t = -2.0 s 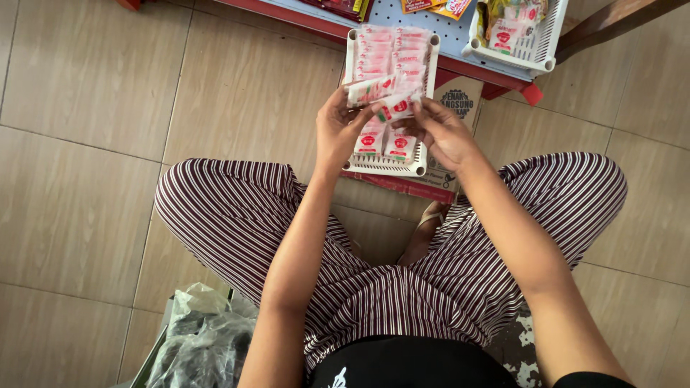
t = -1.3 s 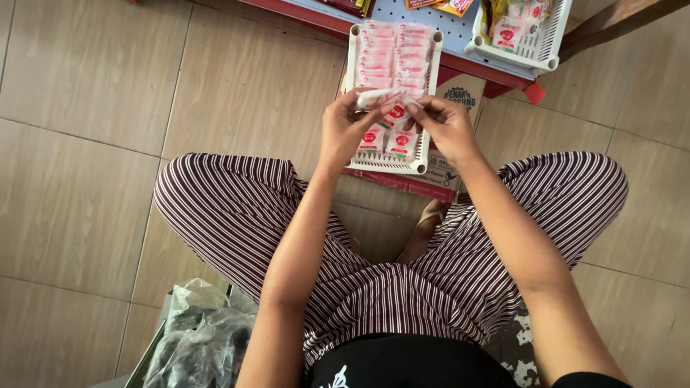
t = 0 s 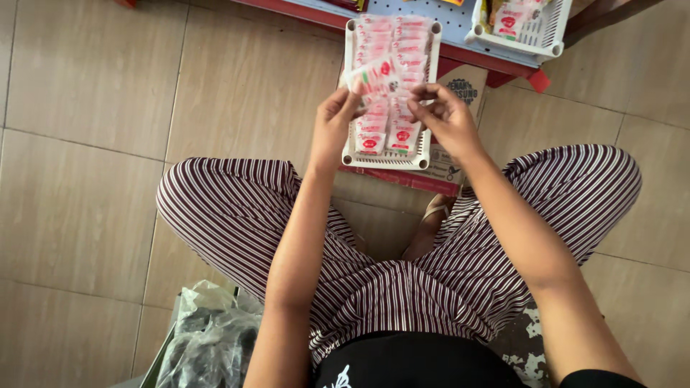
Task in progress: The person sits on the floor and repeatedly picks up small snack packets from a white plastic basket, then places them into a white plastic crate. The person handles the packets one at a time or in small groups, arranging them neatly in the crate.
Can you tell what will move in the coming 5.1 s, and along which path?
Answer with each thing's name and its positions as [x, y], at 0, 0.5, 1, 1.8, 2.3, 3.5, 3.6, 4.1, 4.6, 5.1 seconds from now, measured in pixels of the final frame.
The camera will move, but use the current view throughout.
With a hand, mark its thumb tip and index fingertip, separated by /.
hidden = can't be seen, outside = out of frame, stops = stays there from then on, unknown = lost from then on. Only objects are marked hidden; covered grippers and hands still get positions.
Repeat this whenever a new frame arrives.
white and red sachet: [374, 77] [411, 100] [408, 129] [401, 139] [390, 137] stops
white and red sachet: [509, 22] [509, 22] [509, 22] [509, 22] [509, 22] [509, 22] [510, 12] [440, 47] [397, 40] [377, 35]
left hand: [359, 88]/[370, 92] [390, 123]/[408, 101] [367, 106]/[354, 74] [378, 142]/[369, 81] [382, 130]/[366, 80] [404, 100]/[401, 60] [405, 98]/[398, 60] [400, 83]/[378, 50] [377, 77]/[364, 65] [363, 72]/[350, 66]
right hand: [411, 108]/[411, 98] [441, 91]/[415, 100] [413, 127]/[413, 120] [397, 157]/[409, 117] [396, 157]/[415, 113] [469, 36]/outside [473, 34]/outside [421, 60]/[425, 41] outside outside

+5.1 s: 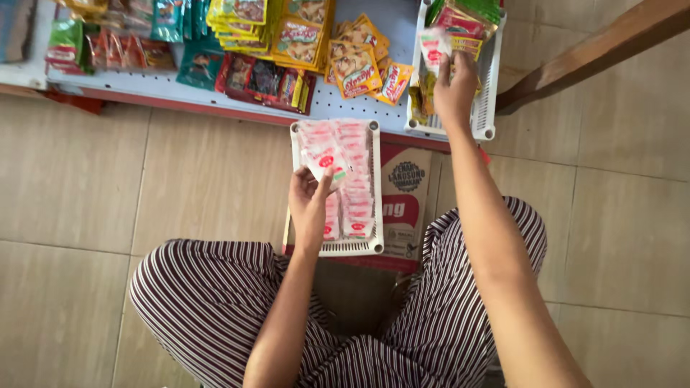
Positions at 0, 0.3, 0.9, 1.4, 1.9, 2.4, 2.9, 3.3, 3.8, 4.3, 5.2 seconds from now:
white and red sachet: [328, 163] [324, 175] [324, 217] [317, 216] [315, 212] [298, 206] [276, 205] [276, 202] [281, 201] stops
white and red sachet: [434, 52] [388, 100] [365, 192] [367, 171] [351, 192] [379, 200] [365, 224] [366, 226] [367, 227] [367, 225] [367, 233]
white and red sachet: hidden [400, 94] [352, 180] [351, 181] [343, 175] [335, 175] [317, 169] stops
left hand: [328, 174]/[317, 165] [330, 175]/[323, 166] [342, 204]/[334, 182] [339, 199]/[331, 182] [336, 195]/[325, 181] [323, 188]/[310, 176] [309, 184]/[298, 176] stops
right hand: [442, 58]/[445, 53] [401, 109]/[402, 109] [381, 190]/[366, 173] [371, 190]/[372, 176] [348, 222]/[350, 195] [374, 201]/[377, 186] [370, 220]/[377, 207] [372, 229]/[378, 210] [371, 237]/[383, 209] [371, 233]/[386, 207] [370, 223]/[390, 195]

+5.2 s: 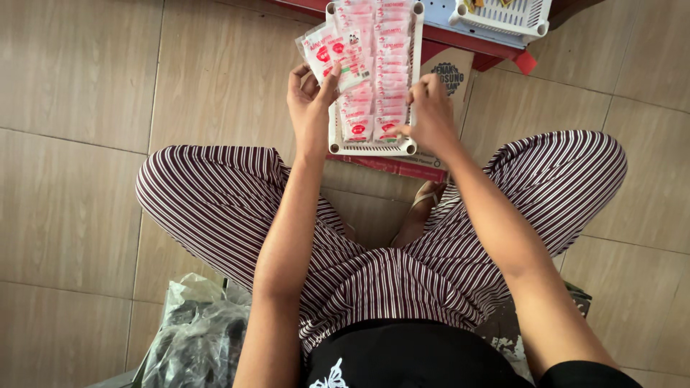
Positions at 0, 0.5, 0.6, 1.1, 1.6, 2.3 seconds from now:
white and red sachet: [319, 52] [367, 76] [365, 73] [371, 94] [366, 69] [360, 75]
white and red sachet: [345, 55] [394, 82] [399, 83] [383, 79] [378, 73] [385, 80]
left hand: [334, 72]/[319, 64] [372, 94]/[359, 79] [367, 91]/[354, 76] [377, 100]/[362, 82] [360, 87]/[345, 71] [365, 85]/[348, 68]
right hand: [388, 132]/[412, 100] [393, 99]/[398, 92] [402, 95]/[404, 87] [398, 95]/[395, 86] [379, 96]/[395, 57] [397, 88]/[400, 87]

